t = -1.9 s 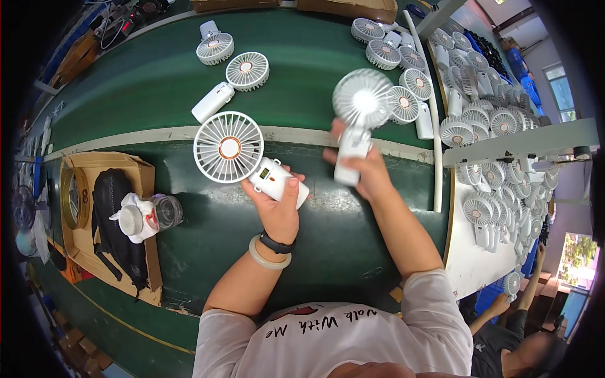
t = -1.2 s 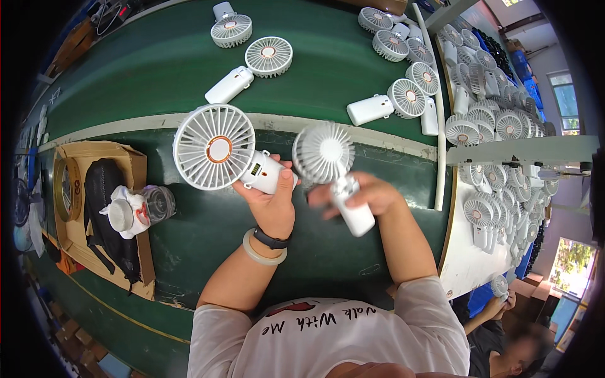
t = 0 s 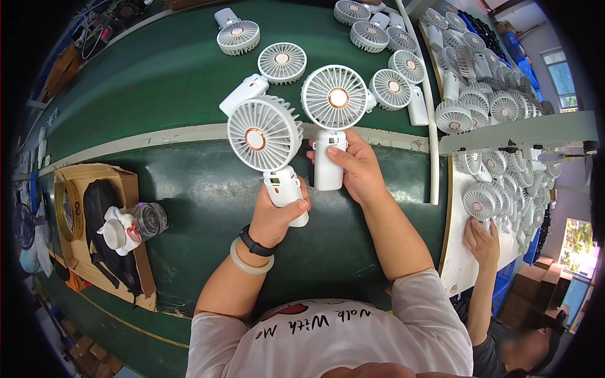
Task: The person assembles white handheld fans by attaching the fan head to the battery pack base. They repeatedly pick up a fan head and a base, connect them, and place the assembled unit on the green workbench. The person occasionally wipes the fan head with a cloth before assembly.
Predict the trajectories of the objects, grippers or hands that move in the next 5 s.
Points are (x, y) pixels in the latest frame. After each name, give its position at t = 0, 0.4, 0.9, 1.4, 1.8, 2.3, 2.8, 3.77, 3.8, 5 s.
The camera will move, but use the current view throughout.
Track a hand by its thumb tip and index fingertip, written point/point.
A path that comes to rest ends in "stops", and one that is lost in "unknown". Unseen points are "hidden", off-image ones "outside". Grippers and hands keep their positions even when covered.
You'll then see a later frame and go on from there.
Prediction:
white handheld fan: (271, 157) (264, 156) (259, 157) (280, 181) (271, 178) (255, 170) (259, 171) (260, 169) (260, 169) (358, 183)
white handheld fan: (333, 123) (313, 129) (286, 142) (300, 140) (295, 145) (282, 147) (287, 149) (290, 148) (290, 148) (398, 194)
white handheld fan: (382, 93) (382, 93) (375, 93) (366, 86) (370, 121) (357, 132) (361, 132) (367, 124) (366, 125) (434, 210)
left hand: (309, 203)/(300, 185) (289, 190)/(292, 153) (270, 198)/(295, 160) (323, 228)/(318, 173) (319, 221)/(305, 165) (300, 210)/(295, 159) (304, 213)/(296, 159) (304, 212)/(295, 157) (304, 212)/(295, 157) (301, 199)/(310, 156)
right hand: (329, 147)/(323, 129) (316, 162)/(311, 139) (334, 99)/(349, 86) (371, 108)/(370, 98) (397, 144)/(359, 132) (355, 153)/(349, 134) (354, 152)/(350, 135) (388, 143)/(349, 134) (387, 143)/(349, 135) (414, 236)/(362, 183)

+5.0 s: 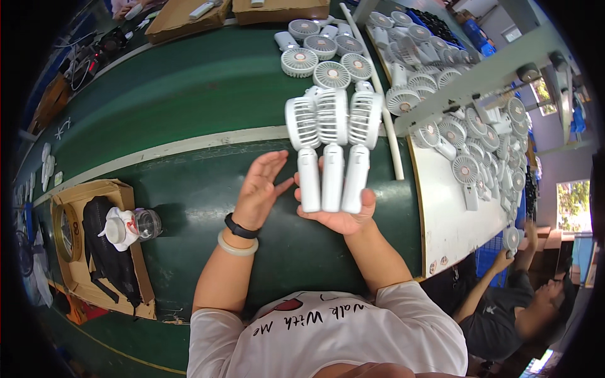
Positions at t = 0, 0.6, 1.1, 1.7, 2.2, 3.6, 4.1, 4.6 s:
white handheld fan: (305, 148) (420, 182) (444, 206) (441, 178) stops
white handheld fan: (333, 145) (452, 190) (458, 199) (453, 171) stops
white handheld fan: (360, 146) (472, 198) (468, 195) (464, 168) stops
white handheld fan: (327, 81) (327, 81) (323, 85) (286, 145) (253, 149) (246, 146) (244, 143) (253, 144)
white handheld fan: (296, 57) (296, 57) (296, 57) (296, 57) (296, 57) (298, 104) (297, 119) (306, 118)
left hand: (271, 185)/(277, 152) (294, 178)/(290, 157) (308, 106)/(296, 90) (267, 182)/(284, 163) (272, 169)/(271, 155) (267, 167)/(265, 152) (267, 170)/(261, 153) (267, 173)/(262, 153)
right hand: (372, 196)/(319, 161) (443, 232)/(398, 188) (437, 238)/(456, 213) (446, 205)/(471, 193) (347, 149)/(354, 129) (337, 109)/(291, 113) (309, 138)/(297, 132) (308, 141)/(302, 129)

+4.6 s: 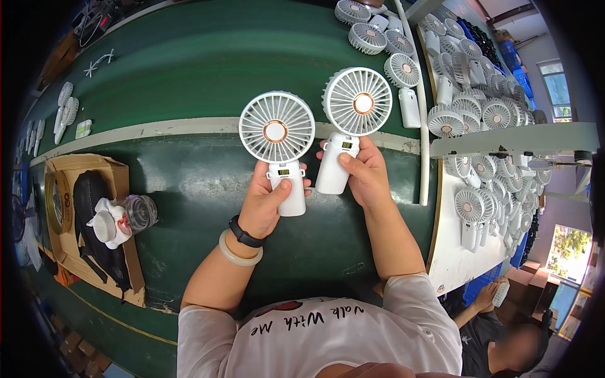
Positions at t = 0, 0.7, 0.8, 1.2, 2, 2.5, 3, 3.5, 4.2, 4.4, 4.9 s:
white handheld fan: (281, 151) (281, 157) (281, 156) (281, 156) (281, 157) (274, 163) (276, 162) (274, 164) (259, 154) (261, 153) (262, 182)
white handheld fan: (350, 128) (346, 133) (349, 134) (352, 131) (467, 196) (350, 131) (349, 131) (445, 192) (279, 136) (284, 133) (288, 154)
white handheld fan: (406, 86) (406, 86) (406, 86) (406, 86) (406, 86) (406, 86) (406, 86) (406, 86) (407, 84) (401, 80) (354, 125)
left hand: (289, 179)/(285, 151) (287, 181)/(287, 155) (288, 181)/(288, 154) (288, 179)/(288, 155) (289, 180)/(291, 156) (269, 176)/(286, 153) (269, 177)/(289, 152) (275, 178)/(294, 156) (248, 158)/(284, 143) (255, 153)/(289, 145) (267, 200)/(299, 155)
right hand: (343, 152)/(337, 133) (339, 162)/(334, 136) (341, 165)/(335, 138) (343, 159)/(339, 133) (453, 233)/(432, 205) (341, 156)/(339, 131) (342, 157)/(339, 131) (437, 236)/(421, 189) (395, 105)/(414, 94) (389, 100)/(413, 91) (383, 153)/(339, 130)

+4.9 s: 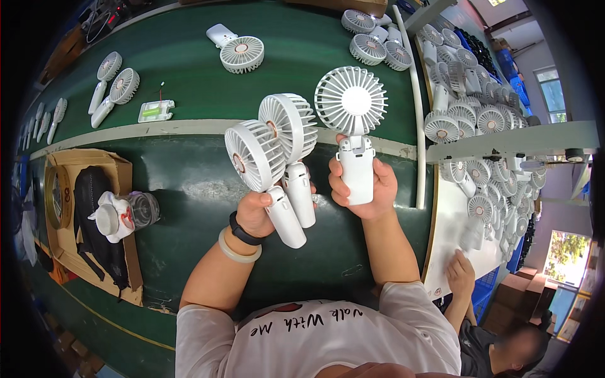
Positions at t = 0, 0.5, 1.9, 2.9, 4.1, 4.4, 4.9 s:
white handheld fan: (267, 180) (264, 182) (305, 145) (303, 143) (444, 241) stops
white handheld fan: (292, 154) (293, 157) (331, 142) (333, 151) (463, 228) stops
white handheld fan: (354, 129) (342, 135) (361, 154) (361, 161) (475, 232) stops
open white casing with green battery: (156, 112) (156, 112) (156, 112) (156, 112) (308, 170) (293, 166) outside
white handheld fan: (236, 49) (236, 49) (236, 49) (236, 49) (236, 49) (236, 49) (349, 55)
left hand: (270, 198)/(300, 158) (268, 200)/(300, 161) (302, 196)/(281, 143) (317, 219)/(299, 149) (297, 172)/(287, 134) (298, 192)/(284, 160) (283, 190)/(274, 164)
right hand: (380, 157)/(338, 136) (351, 152)/(332, 145) (388, 169)/(317, 155) (382, 166)/(321, 154) (439, 234)/(458, 219) (303, 148)/(297, 126) (341, 72)/(365, 45)

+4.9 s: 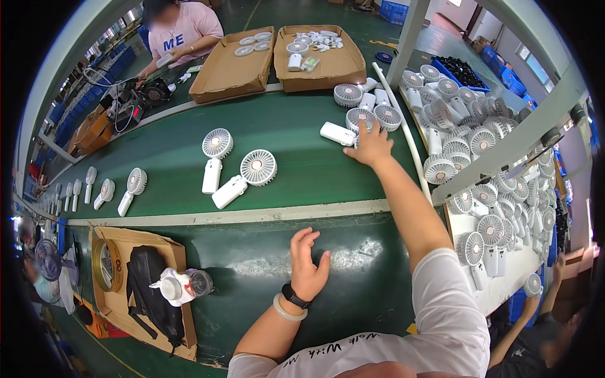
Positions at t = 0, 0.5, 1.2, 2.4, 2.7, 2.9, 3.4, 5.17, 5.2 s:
white handheld fan: (354, 139) (340, 200) (282, 200) (281, 198) (264, 205) (267, 206) (263, 203) (267, 210) (267, 210)
white handheld fan: (362, 115) (362, 115) (323, 182) (337, 182) (336, 183) (334, 184) (281, 192) stops
white handheld fan: (247, 177) (247, 177) (247, 177) (247, 177) (247, 177) (247, 177) (247, 177) (339, 161) (340, 161)
left hand: (327, 253)/(317, 233) (335, 239)/(323, 210) (302, 225)/(296, 205) (294, 222)/(284, 200) (304, 229)/(295, 213) (305, 233)/(296, 213) (292, 233)/(286, 203) (304, 237)/(294, 208) (304, 237)/(294, 208)
right hand: (353, 150)/(365, 121) (348, 179)/(336, 156) (327, 181)/(331, 148) (338, 200)/(328, 190) (329, 204)/(327, 189) (329, 206)/(326, 190) (321, 187)/(319, 175) (340, 187)/(337, 165) (340, 187)/(337, 165)

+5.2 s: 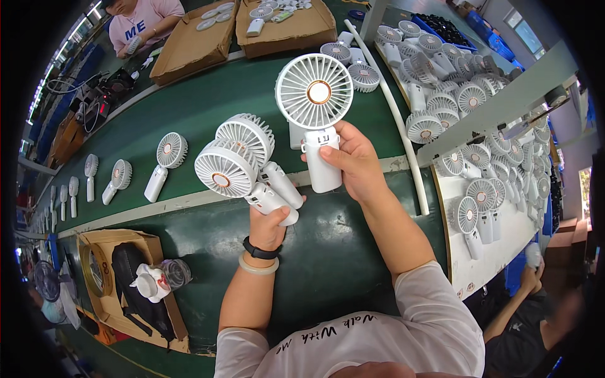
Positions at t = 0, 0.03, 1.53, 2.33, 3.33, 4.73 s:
white handheld fan: (244, 183) (244, 183) (237, 192) (472, 244) (477, 235) hidden
white handheld fan: (259, 158) (259, 158) (258, 173) (471, 225) hidden hidden
white handheld fan: (318, 119) (319, 118) (279, 154) (478, 218) hidden hidden
white handheld fan: (165, 163) (165, 163) (165, 163) (165, 163) (165, 163) (312, 175)
left hand: (289, 208)/(275, 176) (289, 208)/(275, 177) (270, 225)/(277, 177) (369, 299)/(356, 217) (299, 289)/(299, 265) (266, 200)/(306, 200)
right hand: (321, 148)/(316, 123) (321, 149)/(317, 123) (301, 157)/(286, 156) (451, 257)/(457, 234) (444, 214)/(447, 197) (313, 194)/(307, 187)

